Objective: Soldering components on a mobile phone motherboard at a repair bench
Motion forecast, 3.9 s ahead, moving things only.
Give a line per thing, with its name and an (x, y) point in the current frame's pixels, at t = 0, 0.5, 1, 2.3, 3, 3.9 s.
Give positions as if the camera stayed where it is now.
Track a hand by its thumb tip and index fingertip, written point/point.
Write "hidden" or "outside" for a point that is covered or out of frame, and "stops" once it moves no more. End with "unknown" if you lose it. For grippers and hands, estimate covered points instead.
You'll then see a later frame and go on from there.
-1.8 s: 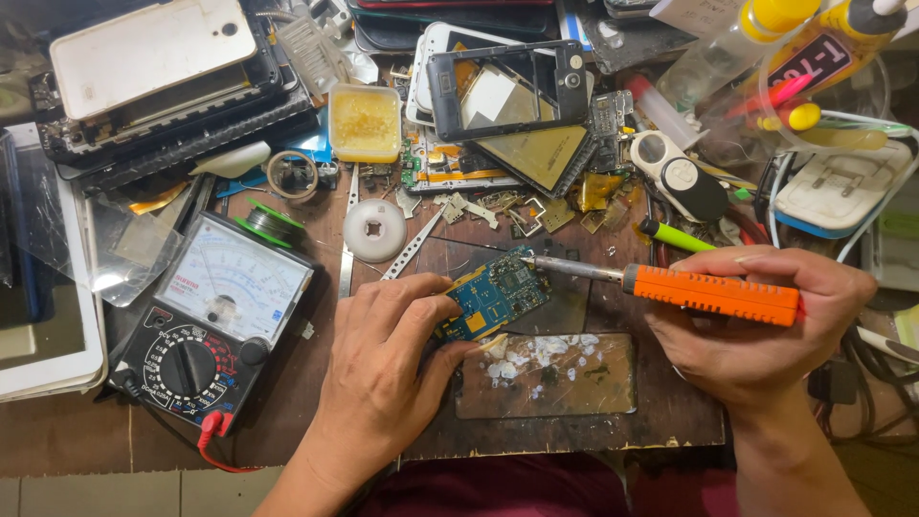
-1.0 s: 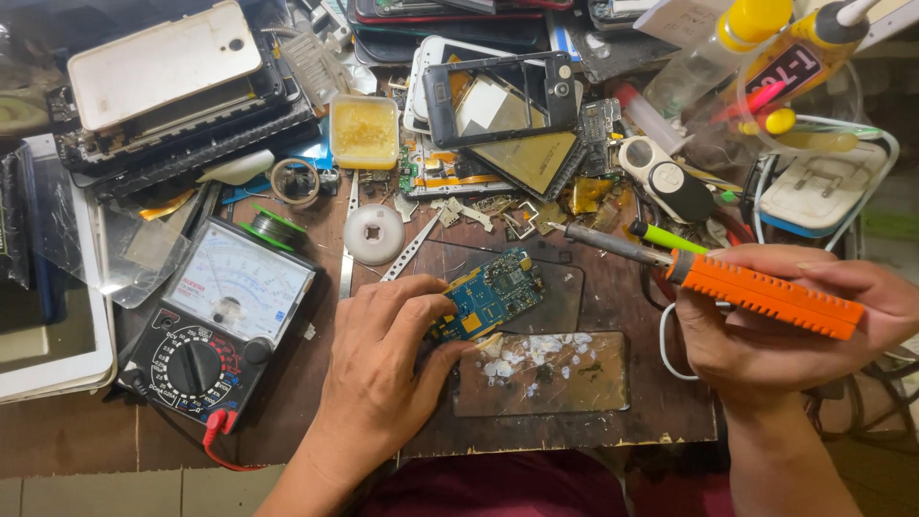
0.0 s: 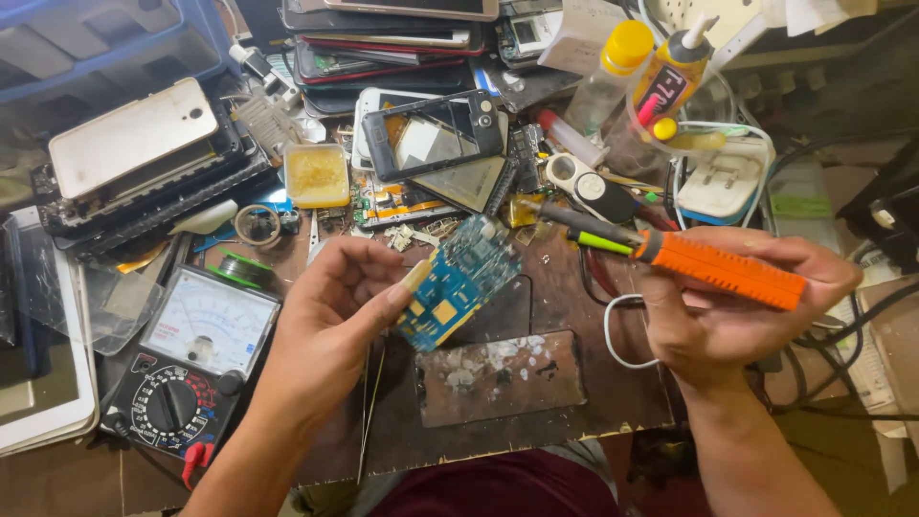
blue phone motherboard: (455, 283) (464, 168) (437, 168) (462, 193) stops
orange-handled soldering iron: (669, 254) (622, 176) (594, 217) (543, 241) (535, 239) (550, 246)
left hand: (408, 291)/(394, 266) (468, 228)/(422, 150) (455, 219)/(415, 166) (476, 247)/(435, 198) (475, 246)/(436, 196) (474, 249)/(428, 191)
right hand: (650, 254)/(766, 256) (602, 200)/(711, 145) (564, 218)/(600, 191) (541, 261)/(558, 209) (536, 252)/(550, 210) (559, 284)/(567, 214)

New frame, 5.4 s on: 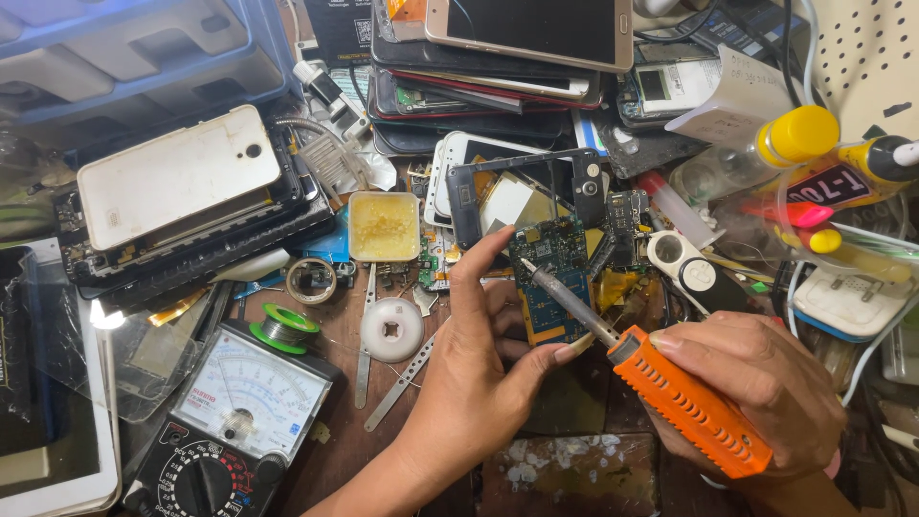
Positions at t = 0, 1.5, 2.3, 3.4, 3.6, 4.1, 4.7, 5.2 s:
blue phone motherboard: (553, 281) (552, 282) (551, 279) (566, 291) (566, 296) (563, 300) (569, 307) (571, 309)
orange-handled soldering iron: (645, 365) (648, 366) (651, 363) (742, 339) (781, 336) (812, 305) (822, 300) (833, 303)
left hand: (562, 344)/(509, 237) (566, 347)/(506, 237) (565, 344)/(505, 237) (576, 357)/(514, 232) (575, 361)/(517, 234) (571, 364)/(513, 239) (577, 375)/(519, 249) (579, 379)/(523, 250)
right hand: (644, 372)/(673, 339) (647, 371)/(671, 343) (647, 376)/(675, 341) (726, 344)/(799, 323) (745, 334)/(859, 311) (778, 315)/(907, 292) (781, 317)/outside (789, 317)/outside

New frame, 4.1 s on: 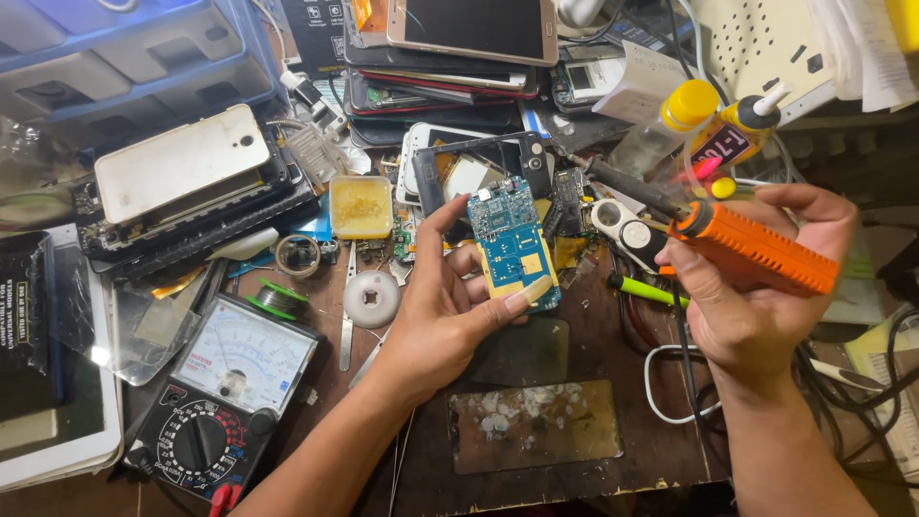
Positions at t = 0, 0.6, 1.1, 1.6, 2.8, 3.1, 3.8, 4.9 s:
blue phone motherboard: (513, 247) (519, 253) (520, 254) (522, 257) (503, 346) stops
orange-handled soldering iron: (707, 227) (712, 221) (720, 222) (745, 234) (658, 333) (642, 338) (632, 347) (618, 349)
left hand: (521, 297)/(470, 202) (527, 306)/(476, 211) (529, 309)/(478, 211) (535, 318)/(480, 210) (503, 399)/(484, 340) (497, 396)/(481, 354) (522, 400)/(492, 376) (521, 401)/(493, 376)
right hand: (682, 239)/(771, 206) (684, 239)/(779, 203) (690, 238)/(786, 205) (712, 251)/(844, 206) (652, 356)/(666, 328) (632, 359)/(691, 312) (612, 355)/(695, 309) (606, 365)/(667, 331)

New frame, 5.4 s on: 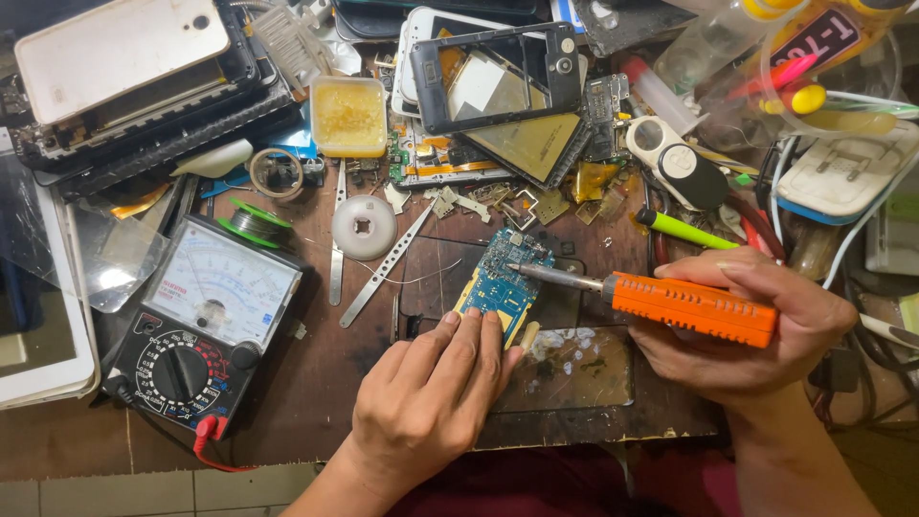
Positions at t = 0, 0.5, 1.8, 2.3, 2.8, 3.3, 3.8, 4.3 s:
blue phone motherboard: (501, 287) (501, 287) (499, 287) (498, 288) (499, 288) (499, 291) (496, 314) (504, 321)
orange-handled soldering iron: (642, 297) (641, 296) (642, 291) (642, 290) (647, 291) (697, 277) (672, 275) (654, 285)
left hand: (525, 353)/(494, 323) (524, 353)/(493, 324) (522, 351)/(493, 327) (524, 351)/(491, 326) (522, 350)/(491, 326) (525, 356)/(491, 324) (542, 400)/(503, 334) (499, 353)/(483, 318)
right hand: (622, 313)/(711, 266) (622, 308)/(709, 272) (628, 306)/(723, 253) (629, 303)/(732, 250) (633, 306)/(739, 250) (667, 279)/(815, 270) (661, 278)/(701, 276) (656, 287)/(677, 259)

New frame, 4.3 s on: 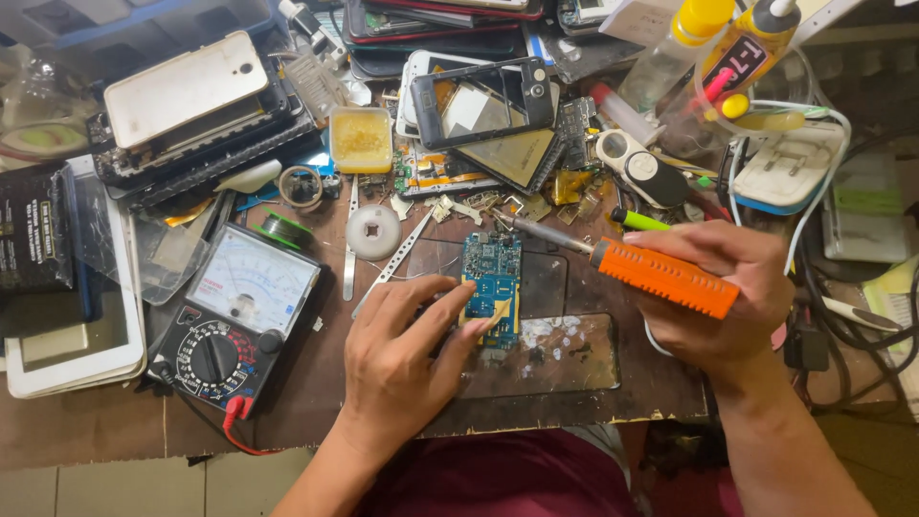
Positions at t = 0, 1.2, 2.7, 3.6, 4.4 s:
blue phone motherboard: (491, 289) (490, 278) (477, 274) stops
orange-handled soldering iron: (622, 261) (618, 300) (602, 306) (604, 304) (596, 298)
left hand: (488, 315)/(474, 288) (514, 323)/(496, 295) (486, 307)/(488, 302) (489, 305)/(488, 303) (493, 310)/(492, 305)
right hand: (624, 262)/(640, 237) (620, 326)/(651, 267) (621, 347)/(627, 283) (622, 345)/(630, 283) (610, 333)/(628, 278)

